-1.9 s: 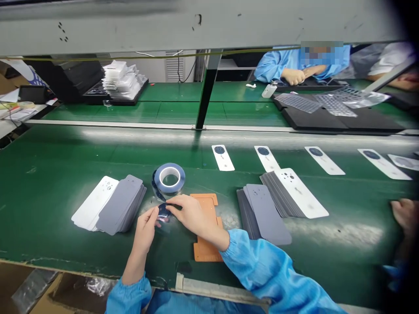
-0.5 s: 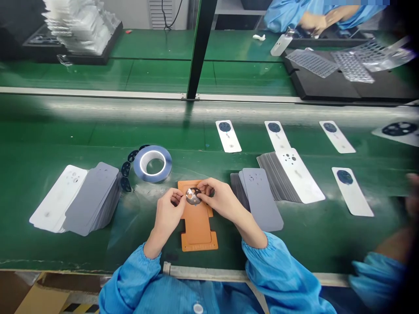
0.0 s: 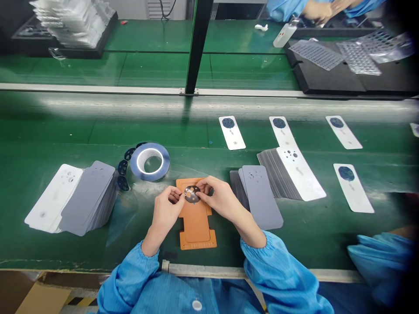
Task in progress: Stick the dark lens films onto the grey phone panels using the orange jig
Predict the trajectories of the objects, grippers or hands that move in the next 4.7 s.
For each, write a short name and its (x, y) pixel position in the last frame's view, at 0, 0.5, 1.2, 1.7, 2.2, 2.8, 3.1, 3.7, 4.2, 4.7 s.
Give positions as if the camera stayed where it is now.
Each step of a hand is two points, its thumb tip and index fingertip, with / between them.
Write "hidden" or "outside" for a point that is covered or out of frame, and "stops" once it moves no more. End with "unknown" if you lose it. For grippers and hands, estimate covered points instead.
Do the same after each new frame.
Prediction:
dark round lens film: (192, 194) (193, 194) (193, 195) (193, 195) hidden hidden hidden (175, 199) (210, 123) (211, 123)
grey and white phone panel: (262, 196) (262, 196) (262, 196) (269, 201) (200, 216) (195, 216) (194, 216) (175, 224) (210, 134) (211, 134)
left hand: (183, 196)/(181, 197) (183, 197)/(181, 197) (181, 201)/(181, 199) (195, 206)/(193, 191) (177, 193)/(181, 182) (187, 221)/(192, 199) (187, 219)/(193, 199) (175, 208)/(171, 196) (137, 210)/(121, 198) (135, 198)/(138, 191)
right hand: (199, 193)/(198, 189) (202, 192)/(206, 192) (253, 182)/(255, 166) (270, 173)/(275, 163) (200, 191)/(199, 182) (196, 199)/(190, 190) (201, 206)/(193, 193) (193, 220)/(192, 199) (222, 133)/(220, 127) (214, 135)/(216, 130)

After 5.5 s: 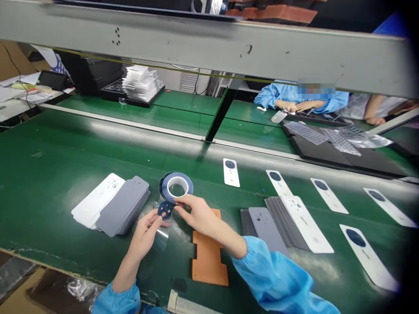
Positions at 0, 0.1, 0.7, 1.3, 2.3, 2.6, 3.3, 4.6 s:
dark round lens film: (165, 209) (165, 209) (207, 229) (208, 223) (209, 222) (210, 222) (210, 223) hidden
grey and white phone panel: (267, 229) (267, 229) (267, 229) (267, 229) (267, 229) (267, 229) (297, 249) (212, 242)
left hand: (164, 214)/(167, 209) (164, 215)/(166, 211) (165, 222)/(158, 207) (199, 221)/(197, 220) (200, 222)/(197, 222) (200, 223)/(197, 222) (195, 229)/(195, 225) (203, 251)/(209, 224)
right hand: (177, 206)/(173, 201) (169, 207)/(165, 201) (212, 226)/(213, 233) (213, 225)/(217, 225) (217, 223)/(222, 226) (224, 228)/(224, 228) (282, 215)/(281, 211) (215, 235)/(205, 218)

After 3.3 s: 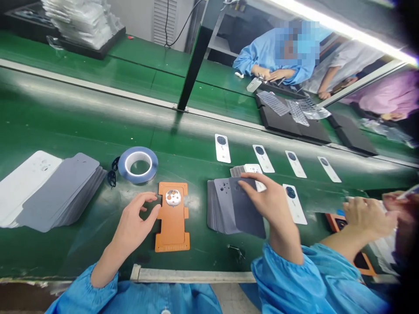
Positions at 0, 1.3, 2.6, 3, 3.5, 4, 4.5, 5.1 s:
dark round lens film: (173, 197) hidden (203, 132) (204, 133) (211, 128) stops
grey and white phone panel: (247, 209) (171, 216) (201, 143) (205, 142) (212, 138) stops
dark round lens film: hidden hidden hidden hidden hidden (116, 196) (117, 199) (172, 197)
blue tape roll with film strip: (138, 165) (138, 165) (138, 165) (138, 165) (140, 166) (141, 155) stops
left hand: (156, 206)/(157, 201) (166, 224)/(174, 198) (117, 203)/(98, 189) (117, 195)/(116, 191) (111, 192)/(121, 190) (109, 205)/(114, 196) (103, 204)/(110, 193) (155, 196)/(153, 191)
right hand: (240, 181)/(240, 177) (179, 207)/(171, 192) (208, 145)/(208, 142) (208, 142)/(211, 140) (137, 189)/(131, 190) (119, 192)/(112, 183) (126, 195)/(121, 197) (176, 195)/(179, 195)

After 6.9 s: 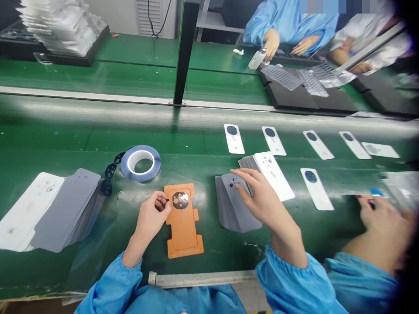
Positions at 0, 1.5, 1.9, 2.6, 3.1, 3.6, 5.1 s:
dark round lens film: (180, 201) (180, 201) (180, 201) hidden hidden (167, 207) (224, 134)
grey and white phone panel: (241, 205) (238, 208) (196, 231) (182, 225) (182, 226) (169, 231) (229, 143)
left hand: (167, 204)/(167, 200) (160, 213)/(161, 208) (171, 224)/(168, 196) (177, 223)/(175, 197) (175, 220)/(178, 205) (170, 215)/(172, 216) (124, 202)/(128, 197)
right hand: (236, 186)/(228, 173) (240, 184)/(235, 173) (212, 198)/(210, 189) (187, 205)/(182, 190) (190, 219)/(187, 201) (183, 224)/(181, 203) (138, 205)/(130, 196)

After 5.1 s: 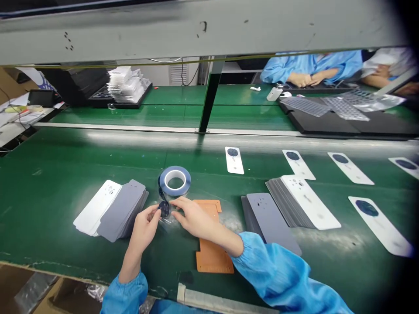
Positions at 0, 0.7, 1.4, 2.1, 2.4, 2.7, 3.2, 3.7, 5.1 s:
dark round lens film: (164, 208) (202, 224) (208, 216) (208, 216) (208, 216) (207, 216) (207, 216) hidden (202, 194)
grey and white phone panel: (273, 222) (273, 222) (273, 222) (273, 222) (273, 222) (273, 222) (277, 220) (214, 234) (206, 211)
left hand: (162, 208)/(164, 206) (153, 215)/(146, 204) (199, 215)/(197, 217) (199, 217)/(197, 218) (199, 218)/(196, 218) (196, 217)/(200, 208) (194, 216)/(201, 207) (205, 238)/(193, 206) (196, 220)/(194, 213)
right hand: (173, 212)/(167, 204) (207, 221)/(206, 228) (212, 215)/(213, 212) (215, 213)/(220, 214) (228, 215)/(227, 214) (260, 204)/(258, 190) (278, 197)/(278, 191) (212, 213)/(210, 207) (216, 210)/(211, 200)

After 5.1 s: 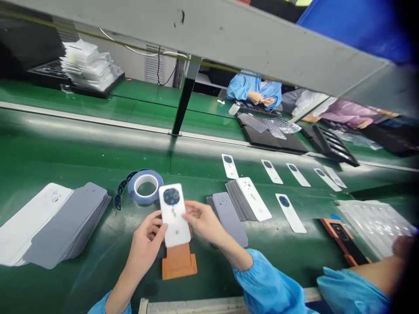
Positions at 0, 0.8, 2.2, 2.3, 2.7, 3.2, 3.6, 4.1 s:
dark round lens film: (172, 196) (190, 156) (207, 159) stops
grey and white phone panel: (174, 215) (191, 162) (209, 165) stops
dark round lens film: hidden (125, 208) (174, 217) stops
left hand: (163, 224)/(162, 216) (126, 212)/(129, 210) (166, 220)/(164, 219) (166, 219)/(165, 219) stops
right hand: (184, 211)/(179, 201) (193, 169)/(192, 166) (181, 218)/(181, 214) (181, 218)/(181, 214) stops

